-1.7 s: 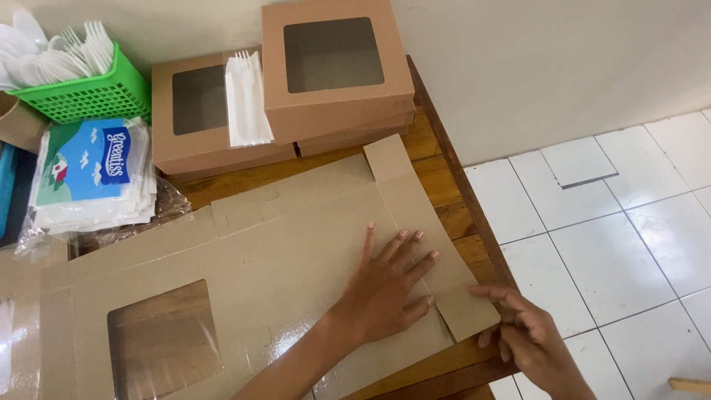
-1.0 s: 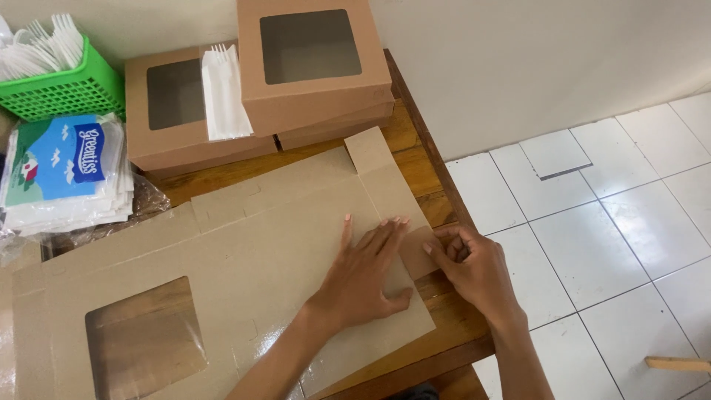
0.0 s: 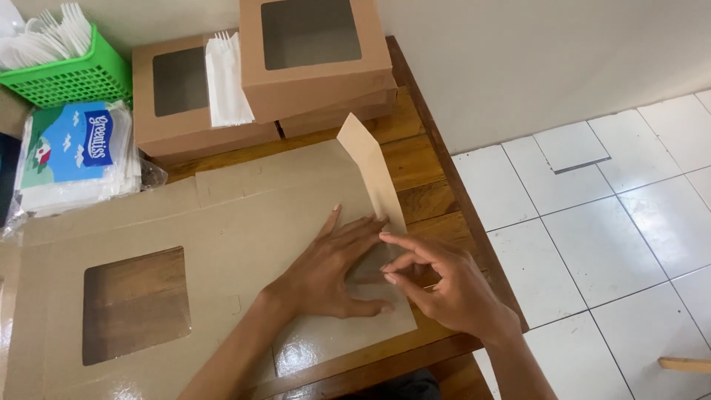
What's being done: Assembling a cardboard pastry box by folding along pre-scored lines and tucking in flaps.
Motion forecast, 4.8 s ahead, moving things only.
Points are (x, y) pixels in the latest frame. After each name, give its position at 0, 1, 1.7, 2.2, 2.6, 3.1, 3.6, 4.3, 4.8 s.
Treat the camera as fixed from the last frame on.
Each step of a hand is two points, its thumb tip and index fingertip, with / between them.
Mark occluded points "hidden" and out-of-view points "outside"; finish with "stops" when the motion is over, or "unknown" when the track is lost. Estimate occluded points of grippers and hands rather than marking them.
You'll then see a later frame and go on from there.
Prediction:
flat brown cardboard box blank with window: (227, 269) (222, 269) (213, 264) (215, 261) (217, 259) (208, 262) (206, 265) stops
left hand: (387, 313)/(391, 228) (365, 275)/(382, 265) (354, 280)/(369, 260) (360, 282)/(371, 269) (361, 282)/(377, 266) (353, 286)/(367, 264) (357, 309)/(369, 265) (356, 287)/(368, 271) (352, 277)/(365, 273)
right hand: (390, 278)/(381, 234) (412, 312)/(398, 312) (389, 285)/(383, 295) (389, 279)/(381, 288) (397, 274)/(386, 280) (387, 280)/(379, 283) (387, 281)/(380, 279) (381, 284)/(379, 288) (379, 289)/(382, 299)

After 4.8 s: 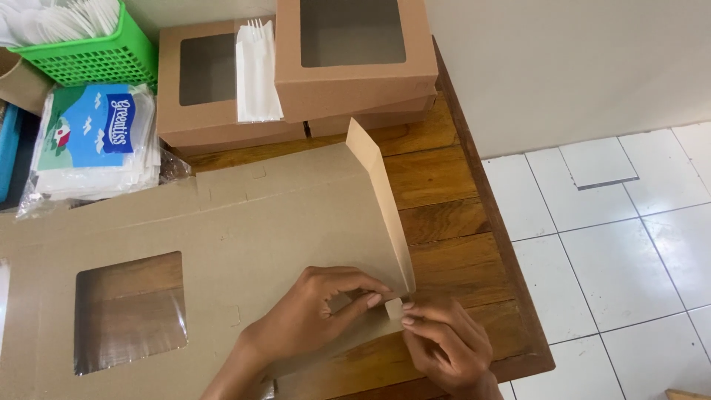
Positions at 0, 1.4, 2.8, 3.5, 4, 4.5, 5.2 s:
flat brown cardboard box blank with window: (226, 277) (218, 280) (215, 288) (209, 289) (208, 290) stops
left hand: (380, 301)/(393, 297) (373, 308)/(385, 304) (376, 301)/(385, 310) (374, 309)/(382, 310) (376, 308)/(380, 314) (385, 342)/(380, 318) (369, 311)/(369, 324)
right hand: (404, 311)/(407, 324) (394, 312)/(400, 322) (395, 318)/(401, 327) (393, 313)/(393, 321) (390, 315)/(392, 319) (394, 312)/(393, 318) (393, 335)/(392, 318)

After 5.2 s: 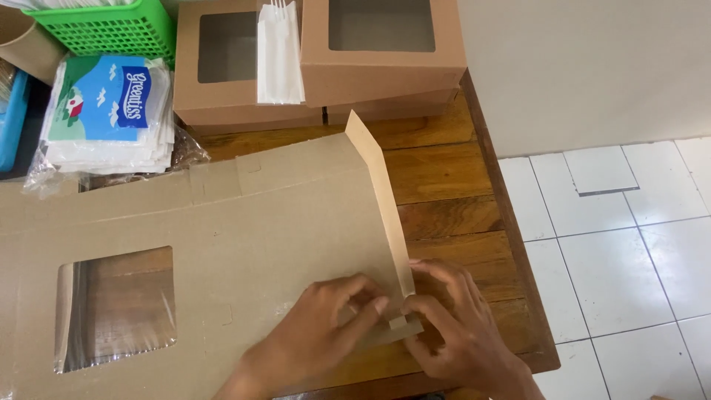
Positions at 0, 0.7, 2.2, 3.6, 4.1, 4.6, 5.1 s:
left hand: (385, 302)/(384, 315) (389, 299)/(392, 311) (409, 346)/(382, 318) (393, 307)/(384, 328) (388, 299)/(380, 314) (383, 303)/(372, 325) (380, 303)/(380, 314)
right hand: (405, 327)/(405, 310) (403, 325)/(402, 314) (400, 313)/(409, 311) (394, 320)/(399, 323) (392, 317)/(399, 320) (380, 325)/(389, 324) (380, 321)/(381, 314)

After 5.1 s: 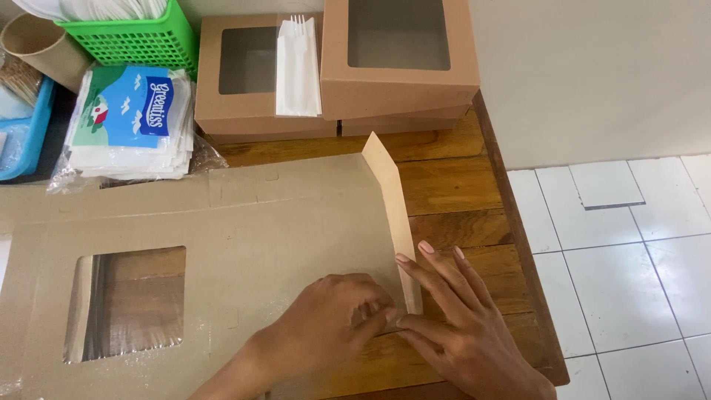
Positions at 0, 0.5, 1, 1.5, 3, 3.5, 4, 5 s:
flat brown cardboard box blank with window: (230, 279) (230, 278) (230, 280) (231, 283) (307, 335) (284, 343) (369, 304) (364, 242)
left hand: (393, 313)/(392, 324) (394, 335)/(390, 333) stops
right hand: (392, 331)/(394, 323) (396, 329)/(396, 324) (403, 326)/(412, 326) (413, 324)/(394, 310) (500, 379)/(472, 333) (348, 302)/(330, 271) (426, 353)/(457, 303) (273, 360)/(279, 293)

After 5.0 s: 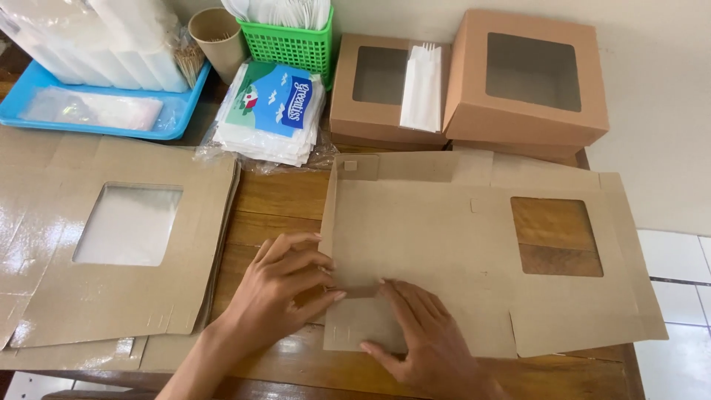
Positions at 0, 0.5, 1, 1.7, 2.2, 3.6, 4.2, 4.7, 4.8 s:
flat brown cardboard box blank with window: (475, 251) (473, 250) (474, 240) (487, 231) (504, 247) (487, 259) (491, 252) stops
left hand: (343, 295)/(332, 287) (343, 290)/(332, 289) (343, 285)/(349, 278) (349, 276)/(352, 272) (344, 287)/(347, 286) (355, 285)/(355, 292) (351, 284)/(354, 290) (350, 290)/(353, 291) (353, 305)/(353, 291)
right hand: (364, 344)/(380, 282) (338, 360)/(347, 339) (352, 316)/(349, 319) (361, 283)/(356, 301) (359, 306)/(357, 308) (363, 296)/(371, 317) (367, 294)/(366, 306) stops

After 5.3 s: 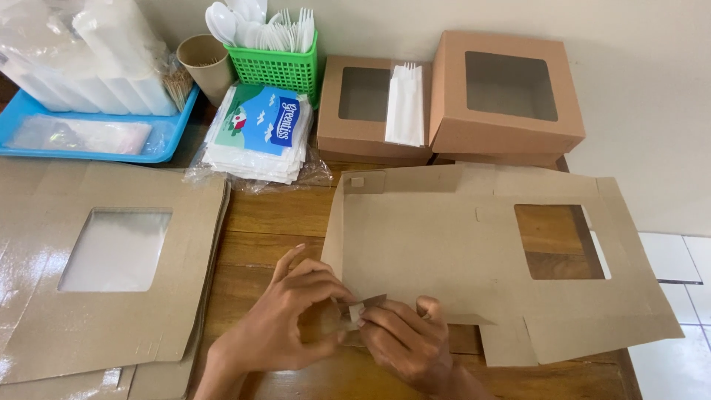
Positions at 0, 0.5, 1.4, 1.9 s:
left hand: (348, 336)/(352, 310) (350, 309)/(351, 305) (350, 309)/(353, 308) (352, 328)/(354, 309)
right hand: (360, 311)/(370, 332) (357, 310)/(365, 329) (358, 321)/(356, 323) (362, 312)/(366, 302)

